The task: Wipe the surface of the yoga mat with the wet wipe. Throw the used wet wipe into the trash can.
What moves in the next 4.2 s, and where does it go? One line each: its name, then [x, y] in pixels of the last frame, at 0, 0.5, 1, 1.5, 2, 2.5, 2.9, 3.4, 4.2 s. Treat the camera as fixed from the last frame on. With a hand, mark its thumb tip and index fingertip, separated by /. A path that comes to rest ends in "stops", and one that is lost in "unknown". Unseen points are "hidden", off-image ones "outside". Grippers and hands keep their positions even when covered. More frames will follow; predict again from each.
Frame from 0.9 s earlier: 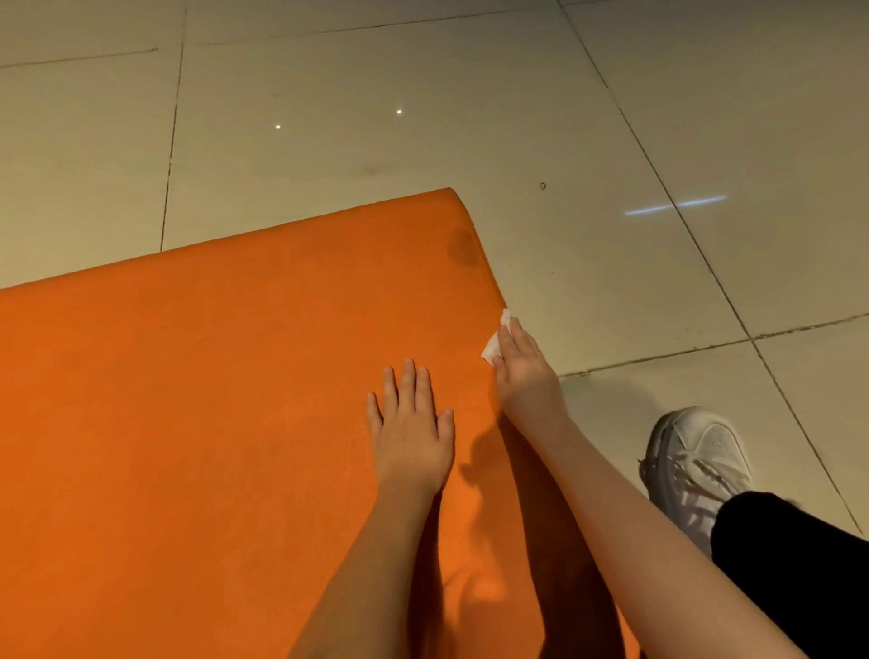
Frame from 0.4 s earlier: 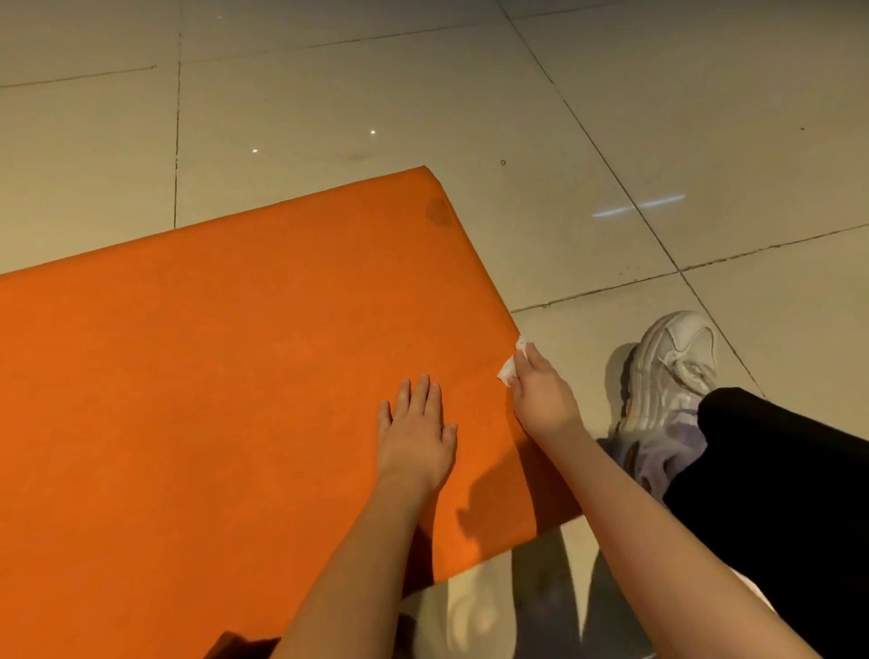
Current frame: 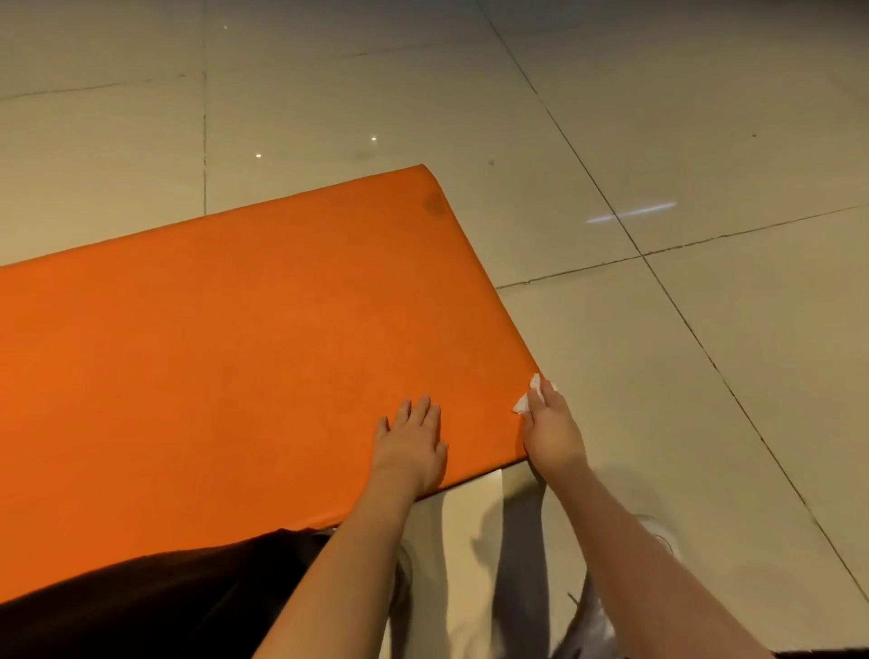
white wet wipe: [528, 395] [538, 424] [484, 465] [299, 535] outside outside outside hidden hidden
left hand: [444, 436]/[434, 397] [417, 475]/[415, 433] [371, 513]/[374, 465] [209, 580]/[203, 522] outside outside unknown
right hand: [532, 409]/[537, 379] [545, 440]/[547, 421] [493, 471]/[496, 456] [314, 528]/[312, 500] outside outside outside unknown

